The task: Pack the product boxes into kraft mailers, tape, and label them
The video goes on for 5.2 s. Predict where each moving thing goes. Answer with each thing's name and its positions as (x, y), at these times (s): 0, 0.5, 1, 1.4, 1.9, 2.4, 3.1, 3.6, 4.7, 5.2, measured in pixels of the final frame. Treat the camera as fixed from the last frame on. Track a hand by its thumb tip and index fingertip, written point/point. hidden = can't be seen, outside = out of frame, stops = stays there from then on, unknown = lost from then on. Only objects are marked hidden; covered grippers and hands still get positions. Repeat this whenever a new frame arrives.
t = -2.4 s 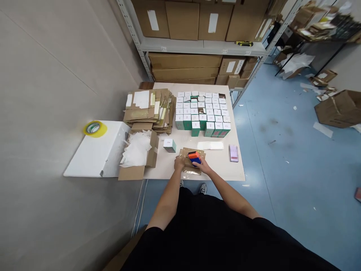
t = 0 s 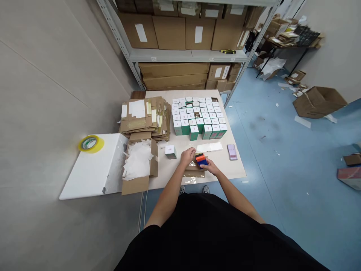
left hand: (195, 151)/(197, 152) (193, 150)/(195, 150) (193, 149)/(193, 149) (192, 150)/(193, 151) (191, 148)/(192, 151) (193, 151)/(193, 153) (192, 153)/(192, 150) (190, 147)/(190, 146) (183, 161)/(184, 158) (183, 166)/(184, 162)

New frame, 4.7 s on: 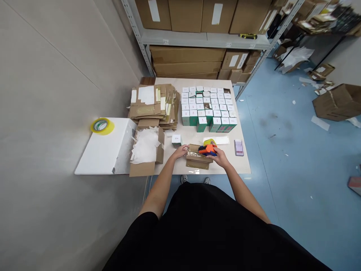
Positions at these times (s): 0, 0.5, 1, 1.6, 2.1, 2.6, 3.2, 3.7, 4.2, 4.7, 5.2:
orange and blue tape dispenser: (208, 149) (204, 155) (203, 154) (209, 143) (206, 147) (209, 154) (209, 152) (202, 152) (202, 152) (202, 152) (225, 156)
left hand: (188, 152)/(190, 148) (188, 156)/(189, 152) (187, 152)/(181, 154) (194, 149)/(200, 146) (200, 142)/(200, 144) (197, 143)/(195, 145) (187, 146)/(186, 148) (185, 146)/(184, 149) unknown
right hand: (206, 156)/(208, 150) (202, 162)/(202, 155) (202, 160)/(202, 155) (211, 149)/(208, 147) (206, 155)/(206, 147) (208, 155)/(210, 155) (207, 152)/(214, 155) (201, 152)/(209, 153) (200, 152)/(208, 154) (200, 152)/(207, 151) (222, 156)/(230, 156)

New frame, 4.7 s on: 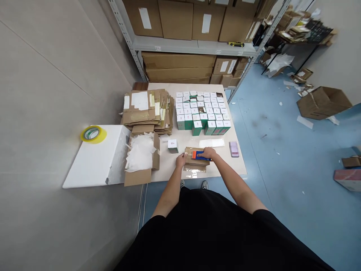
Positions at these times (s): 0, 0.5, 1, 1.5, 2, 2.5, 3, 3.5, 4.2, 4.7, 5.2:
orange and blue tape dispenser: (199, 156) (222, 158) (220, 159) (226, 160) (227, 164) stops
small kraft cardboard mailer box: (196, 160) (197, 158) (198, 157) (199, 156) (199, 157) (200, 156) (199, 155) (200, 149) (201, 152) stops
left hand: (188, 153)/(188, 156) (186, 153)/(187, 154) (186, 153)/(186, 155) (185, 153)/(184, 153) (186, 153)/(187, 155) (184, 149)/(184, 153) (190, 159)/(187, 155) (188, 163)/(185, 151) (198, 156)/(200, 155) (195, 165)/(190, 154) (194, 164)/(193, 162)
right hand: (197, 156)/(204, 154) (219, 158)/(227, 158) (218, 159)/(224, 158) (222, 163)/(225, 162) (206, 159)/(205, 157) unknown

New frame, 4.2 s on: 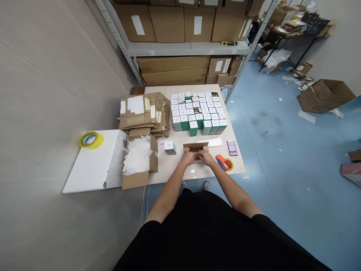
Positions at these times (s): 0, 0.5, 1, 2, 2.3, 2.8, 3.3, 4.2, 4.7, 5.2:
small kraft cardboard mailer box: (196, 153) (196, 156) (196, 156) (197, 156) (195, 159) (176, 173) (173, 176) (196, 158) (200, 155) (199, 155)
white foam padding sheet: hidden hidden hidden hidden hidden hidden (139, 158) (193, 161) (201, 156) (196, 157)
left hand: (195, 157)/(197, 155) (192, 166)/(187, 155) (192, 164)/(190, 162) (193, 167)/(192, 165) (191, 171)/(189, 169) (171, 188)/(169, 185) (167, 192)/(165, 189) (189, 172)/(189, 169) (196, 165)/(194, 163) (184, 157)/(184, 154)
right hand: (201, 156)/(197, 153) (204, 163)/(207, 151) (205, 161)/(206, 152) (206, 149)/(202, 145) (201, 149)/(198, 143) (156, 162)/(153, 154) (141, 156)/(142, 156) (198, 168)/(197, 164) (207, 160)/(207, 151) (197, 152)/(198, 144)

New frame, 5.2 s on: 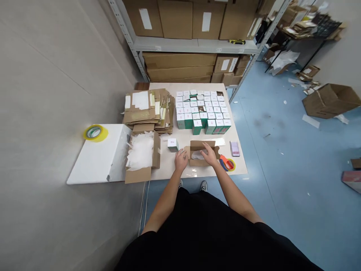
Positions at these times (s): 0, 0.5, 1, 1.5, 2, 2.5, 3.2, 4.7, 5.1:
small kraft cardboard mailer box: (201, 154) (201, 154) (201, 154) (201, 154) (201, 154) (202, 153) (196, 150) (170, 166) (172, 163)
green and white product box: (173, 145) (166, 145) (171, 141) (202, 146) (202, 154) (202, 155) (191, 160) stops
left hand: (186, 155)/(186, 152) (168, 144)/(165, 140) (165, 141)/(162, 136) (188, 146)/(189, 143) (193, 156)/(192, 148) (197, 164)/(195, 155) (192, 160)/(191, 161) (171, 178)/(171, 180) (173, 174)/(174, 176)
right hand: (200, 151)/(201, 143) (171, 143)/(169, 141) (180, 141)/(180, 139) (212, 147)/(216, 142) (213, 155)/(214, 148) (212, 154)/(214, 146) (204, 156)/(205, 147) (150, 163)/(149, 161) (146, 155)/(147, 156)

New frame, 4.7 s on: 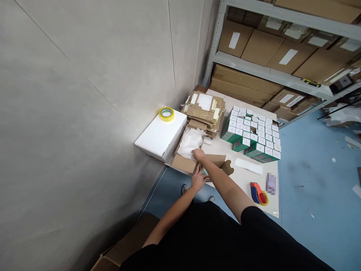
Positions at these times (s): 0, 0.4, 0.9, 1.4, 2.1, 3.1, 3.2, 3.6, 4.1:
small kraft cardboard mailer box: (213, 167) (216, 166) (225, 164) (246, 167) (243, 173) (242, 169) (241, 169) (244, 172) (240, 169)
white foam padding sheet: (192, 145) (194, 142) (220, 143) (248, 165) (246, 174) (239, 168) (239, 168) hidden hidden
left hand: (207, 178)/(207, 180) (211, 177)/(210, 178) (218, 172)/(216, 174) (236, 173)/(233, 173) (224, 167)/(218, 161) (229, 169)/(228, 161) (229, 169)/(229, 158) (230, 169)/(234, 161) (232, 171)/(230, 164)
right hand: (193, 156)/(191, 153) (196, 148)/(194, 149) (224, 145)/(221, 143) (253, 171)/(248, 167) (252, 176)/(253, 169) (246, 177)/(249, 175) (245, 176)/(249, 175) (247, 177)/(252, 170) (263, 183)/(266, 176)

